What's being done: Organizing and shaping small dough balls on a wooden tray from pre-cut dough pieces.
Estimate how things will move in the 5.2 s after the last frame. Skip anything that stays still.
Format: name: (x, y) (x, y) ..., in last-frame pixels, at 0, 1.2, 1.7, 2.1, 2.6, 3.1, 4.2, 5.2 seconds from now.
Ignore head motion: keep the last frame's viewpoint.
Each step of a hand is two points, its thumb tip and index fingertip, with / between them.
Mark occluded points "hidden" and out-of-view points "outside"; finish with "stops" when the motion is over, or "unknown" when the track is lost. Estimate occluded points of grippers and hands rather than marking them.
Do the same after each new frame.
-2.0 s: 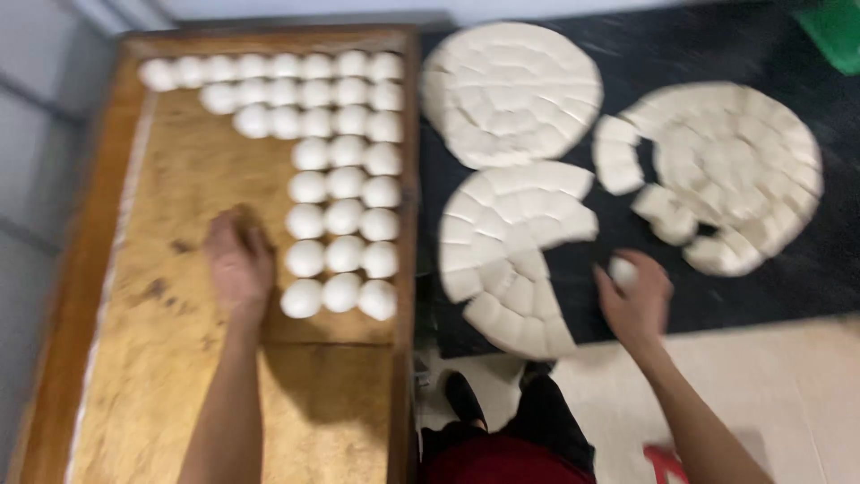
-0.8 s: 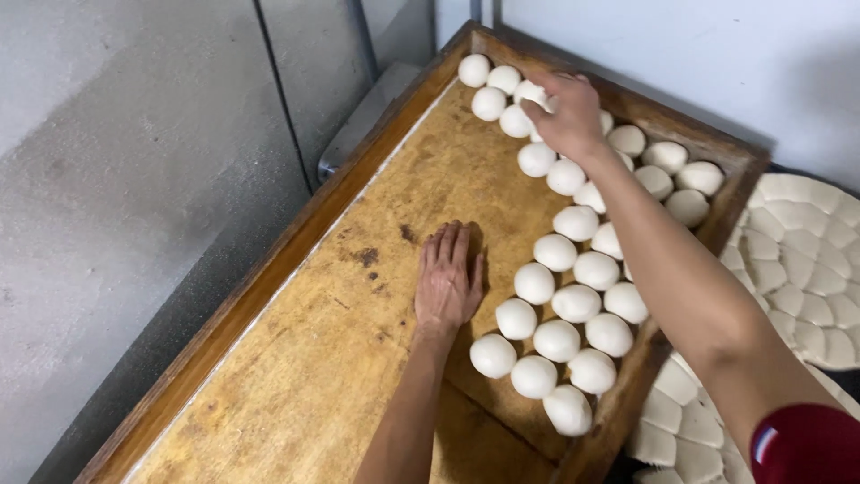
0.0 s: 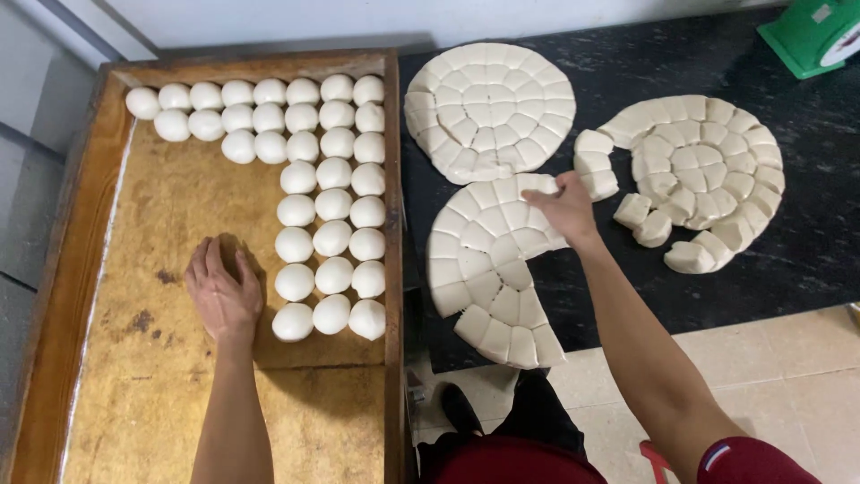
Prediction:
white dough piece: (543, 187) (629, 265) (622, 256) (622, 270) (621, 258) (617, 251) (129, 117) (136, 131)
right hand: (526, 192)/(555, 190) (602, 262)/(613, 259) (594, 252)/(612, 251) (595, 266)/(610, 266) (592, 256)/(606, 253) (598, 246)/(611, 249) (138, 135)/(96, 94) (561, 200)/(569, 193)

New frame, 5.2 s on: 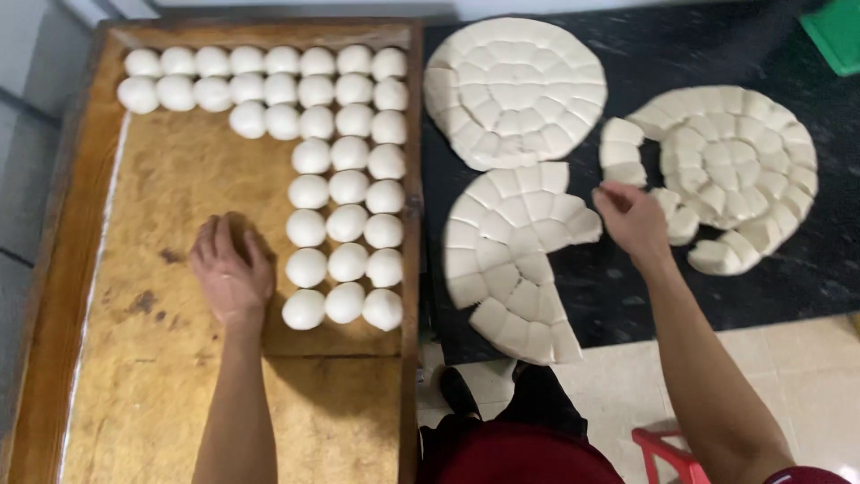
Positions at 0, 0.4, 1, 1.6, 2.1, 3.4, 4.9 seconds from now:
white dough piece: (585, 226) (584, 219) (641, 273) (625, 251) (616, 251) (639, 245) (211, 127)
right hand: (593, 192)/(600, 185) (570, 222)/(592, 226) (619, 264)/(635, 258) (595, 241)/(616, 243) (594, 243)/(615, 244) (615, 241)/(627, 238) (327, 116)/(320, 90)

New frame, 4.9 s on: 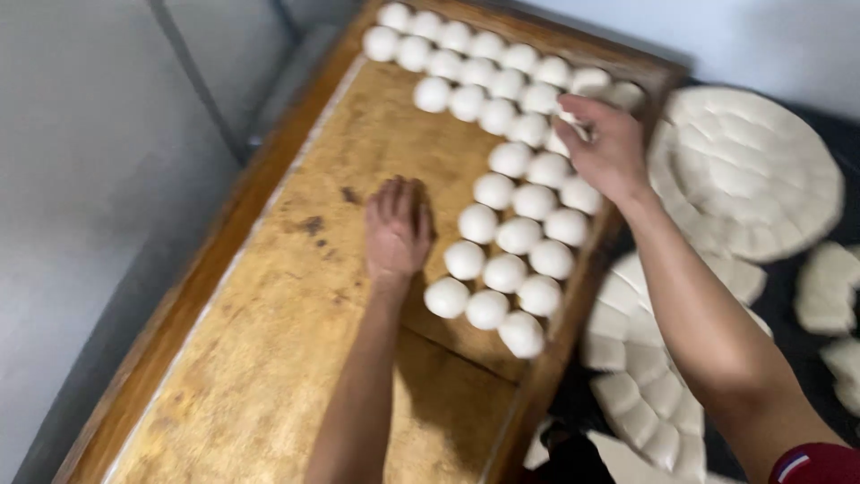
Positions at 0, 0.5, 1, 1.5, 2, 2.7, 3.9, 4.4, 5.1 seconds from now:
white dough piece: hidden (742, 323) outside (767, 409) (753, 415) (806, 417) (752, 426) (784, 421) (411, 78)
right hand: (554, 129)/(559, 102) (730, 315)/(749, 334) outside (738, 387)/(766, 396) (720, 394)/(742, 399) (768, 396)/(789, 402) (742, 404)/(760, 408) (760, 415)/(804, 405) (412, 98)/(405, 50)

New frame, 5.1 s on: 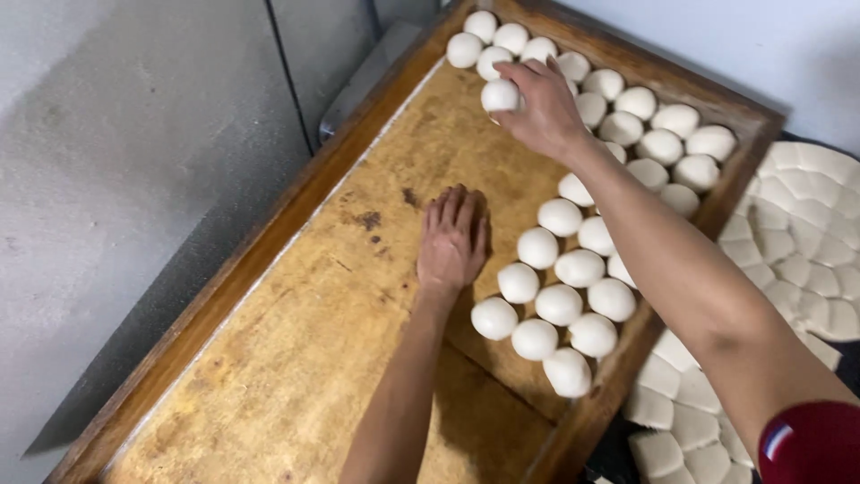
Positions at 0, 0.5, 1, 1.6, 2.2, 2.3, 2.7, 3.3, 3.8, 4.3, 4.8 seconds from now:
white dough piece: (500, 97) (483, 99) stops
left hand: (483, 219)/(471, 191) (486, 223)/(477, 195) (482, 228)/(476, 208) (474, 226)/(462, 205) (470, 224)/(462, 203) (469, 224)/(461, 203) (467, 224)/(459, 203) (478, 224)/(469, 205) (476, 225)/(464, 197) (485, 227)/(475, 203) (479, 227)/(470, 205)
right hand: (497, 116)/(501, 68) (601, 136)/(617, 98) outside outside outside outside outside outside outside outside outside

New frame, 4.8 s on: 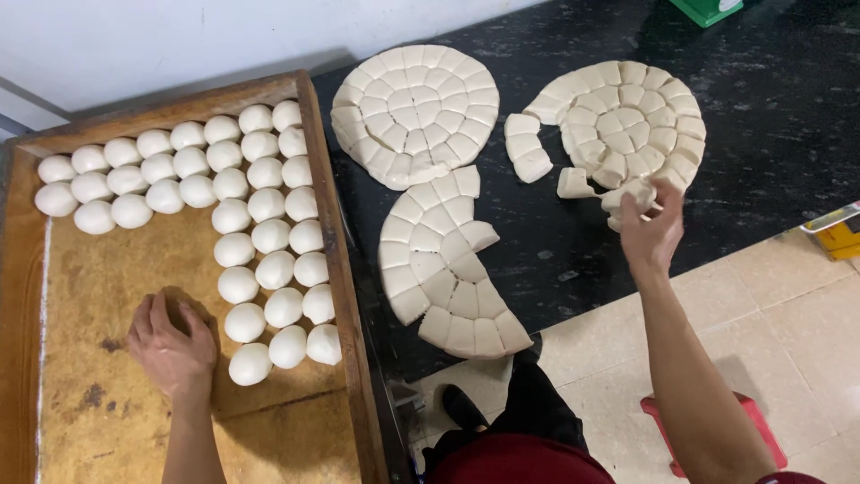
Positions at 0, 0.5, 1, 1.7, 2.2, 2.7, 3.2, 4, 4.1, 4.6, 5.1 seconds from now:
white dough piece: (629, 200) (557, 219) (525, 247) (564, 247) (562, 232) (551, 220) (553, 226) (112, 212) (65, 223) (64, 232) (64, 232)
right hand: (615, 200)/(643, 185) (534, 224)/(550, 208) (501, 249)/(515, 244) (538, 241)/(552, 236) (534, 231)/(547, 228) (525, 222)/(537, 219) (537, 223)/(549, 221) (124, 232)/(88, 196) (81, 235)/(41, 205) (121, 190)/(112, 171) (505, 272)/(516, 269)

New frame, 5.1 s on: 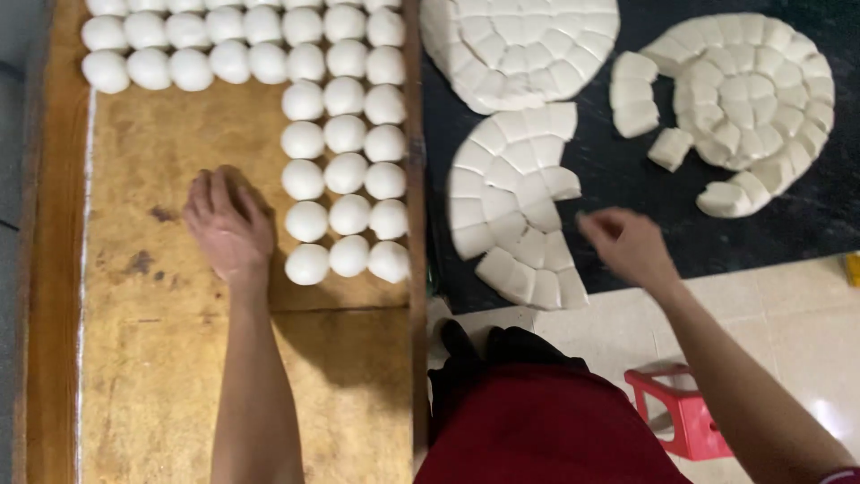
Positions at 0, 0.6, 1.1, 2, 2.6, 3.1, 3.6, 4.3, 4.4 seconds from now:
white dough piece: (572, 289) (655, 256) (620, 207) (621, 194) (606, 234) (622, 242) (632, 225) (385, 322) (385, 322)
left hand: (242, 188)/(220, 172) (208, 245)/(182, 241) (198, 289)/(159, 285) (201, 293)/(160, 288) (198, 290)/(158, 289) (202, 291)/(161, 286) (196, 293)/(154, 287) (202, 290)/(156, 286) (202, 289)/(158, 285)
right hand: (580, 223)/(588, 222) (632, 256)/(656, 238) (592, 203)/(616, 200) (594, 194)/(613, 193) (587, 226)/(600, 225) (604, 231)/(617, 226) (612, 235)/(631, 202) (393, 326)/(372, 312) (409, 289)/(389, 276)

